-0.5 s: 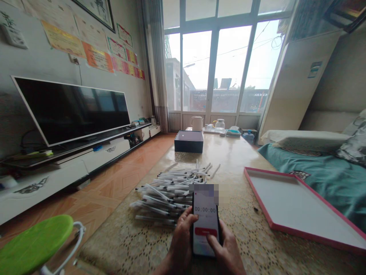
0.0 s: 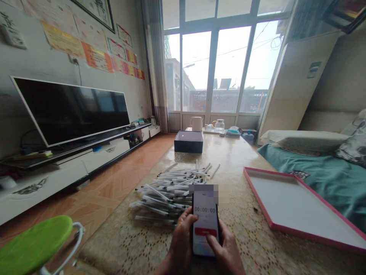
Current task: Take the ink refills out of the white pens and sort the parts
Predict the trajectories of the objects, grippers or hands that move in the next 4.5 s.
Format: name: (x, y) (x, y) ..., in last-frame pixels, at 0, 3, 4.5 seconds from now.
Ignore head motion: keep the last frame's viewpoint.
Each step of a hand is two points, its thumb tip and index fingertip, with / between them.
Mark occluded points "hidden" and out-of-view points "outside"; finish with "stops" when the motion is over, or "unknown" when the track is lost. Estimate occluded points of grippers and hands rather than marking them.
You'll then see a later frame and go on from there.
left hand: (198, 217)/(197, 209) (214, 241)/(222, 242) unknown

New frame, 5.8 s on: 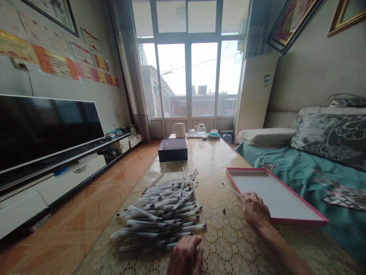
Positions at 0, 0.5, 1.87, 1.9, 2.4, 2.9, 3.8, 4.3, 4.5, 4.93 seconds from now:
white pen: (233, 191) (231, 206) (208, 258) (208, 258) (205, 252) (201, 251) (184, 229) (184, 229) (187, 228) (187, 227)
left hand: (201, 249)/(206, 245) (201, 249)/(207, 245) (202, 267)/(201, 268) (202, 267)/(201, 268) (202, 259)/(198, 261) (202, 260)/(197, 265) (183, 225)/(182, 224) (182, 228)/(181, 228) (184, 229)/(183, 227) (186, 230)/(185, 227)
right hand: (243, 199)/(240, 197) (241, 217)/(238, 215) (209, 266)/(216, 274) (208, 266)/(216, 274) unknown

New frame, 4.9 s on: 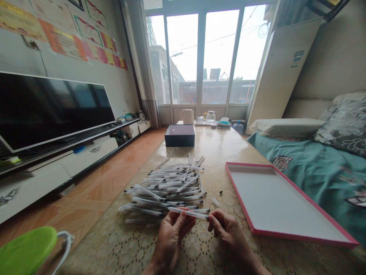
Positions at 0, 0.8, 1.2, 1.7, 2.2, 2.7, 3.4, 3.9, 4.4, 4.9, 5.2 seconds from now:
white pen: (189, 212) (189, 212) (189, 213) (189, 213) (190, 213) (189, 213) (188, 211) (179, 206) (194, 206) (197, 207) (202, 202)
thin ink refill: hidden hidden hidden hidden hidden hidden hidden (213, 208) (229, 184) stops
left hand: (188, 213)/(187, 210) (188, 212)/(187, 210) (188, 213)/(187, 210) (188, 213)/(187, 210) (188, 212)/(187, 211) (188, 213)/(187, 211) (187, 212)/(185, 209) (178, 205)/(177, 204) (194, 203)/(193, 205) (199, 204)/(198, 205) (196, 214)/(195, 201)
right hand: (208, 216)/(210, 230) (210, 215)/(208, 225) (208, 218)/(208, 222) (210, 216)/(208, 227) (208, 218)/(206, 221) (210, 216)/(208, 228) (210, 217)/(210, 217) (222, 209)/(222, 217) (237, 191)/(239, 195) (208, 213)/(209, 220) (230, 198)/(231, 203)

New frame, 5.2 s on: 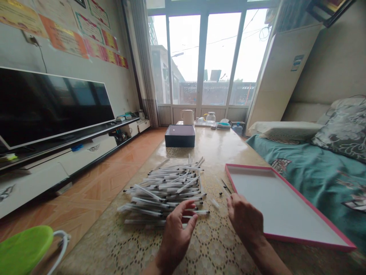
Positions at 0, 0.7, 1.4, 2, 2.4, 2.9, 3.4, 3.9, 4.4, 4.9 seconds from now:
pile of white pens: (167, 191) (169, 193) (173, 180) (176, 171) (176, 168) (175, 169) (178, 170) stops
white pen: (203, 204) (213, 196) (219, 196) stops
white pen: hidden hidden hidden hidden hidden hidden hidden (165, 187) (186, 186) (183, 197)
left hand: (197, 215)/(195, 202) (156, 232)/(162, 196) (167, 208)/(172, 180) (173, 194)/(178, 170) (173, 192)/(178, 166) (151, 166)/(151, 162) (158, 169)/(158, 167) (148, 169)/(146, 165) (155, 168)/(155, 164) (170, 188)/(169, 185)
right hand: (231, 200)/(231, 205) (218, 205)/(218, 199) (185, 207)/(181, 187) (189, 192)/(186, 177) (191, 187)/(188, 173) (191, 191)/(190, 174) (192, 191)/(191, 177) (175, 198)/(174, 194) (196, 198)/(195, 201) (196, 200)/(196, 208)

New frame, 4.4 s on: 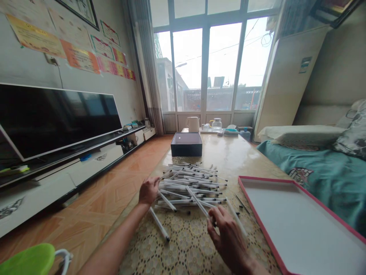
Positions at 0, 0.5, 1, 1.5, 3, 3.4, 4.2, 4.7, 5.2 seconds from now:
white pen: (198, 203) (195, 219) (184, 236) (183, 239) (184, 239) (185, 238) (184, 237) stops
left hand: (163, 181)/(162, 176) (180, 207)/(179, 203) (190, 235)/(190, 235) (190, 237)/(191, 237) (192, 237)/(191, 236) (192, 236)/(192, 236) (192, 236)/(192, 235) stops
right hand: (210, 219)/(209, 222) (211, 223)/(212, 233) (210, 235)/(209, 256) (208, 242)/(212, 258) (209, 243)/(210, 256) (209, 245)/(210, 257) (208, 245)/(209, 255) (211, 241)/(210, 261) (209, 243)/(208, 250)

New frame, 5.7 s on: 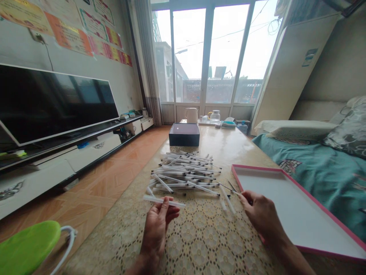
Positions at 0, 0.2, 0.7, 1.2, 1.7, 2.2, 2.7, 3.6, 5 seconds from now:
white pen: (227, 199) (227, 199) (224, 195) (198, 203) (181, 220) stops
white pen: (165, 202) (170, 205) (175, 211) (182, 201) stops
white pen: (204, 189) (204, 189) (204, 189) (204, 189) (204, 189) (202, 190) (183, 214) (180, 215) (181, 216)
left hand: (171, 198)/(172, 200) (177, 201)/(176, 204) (181, 207)/(180, 211) (180, 212)/(178, 208) (156, 200)/(155, 197) (177, 212)/(178, 209) (192, 216)/(195, 213) (184, 213)/(186, 213) (184, 215)/(186, 215)
right hand: (238, 196)/(238, 202) (240, 192)/(237, 190) (231, 203)/(228, 198) (212, 212)/(210, 214) (199, 203)/(196, 206) (217, 193)/(213, 194) (201, 220)/(200, 226) (202, 221)/(202, 229) (205, 219)/(204, 236)

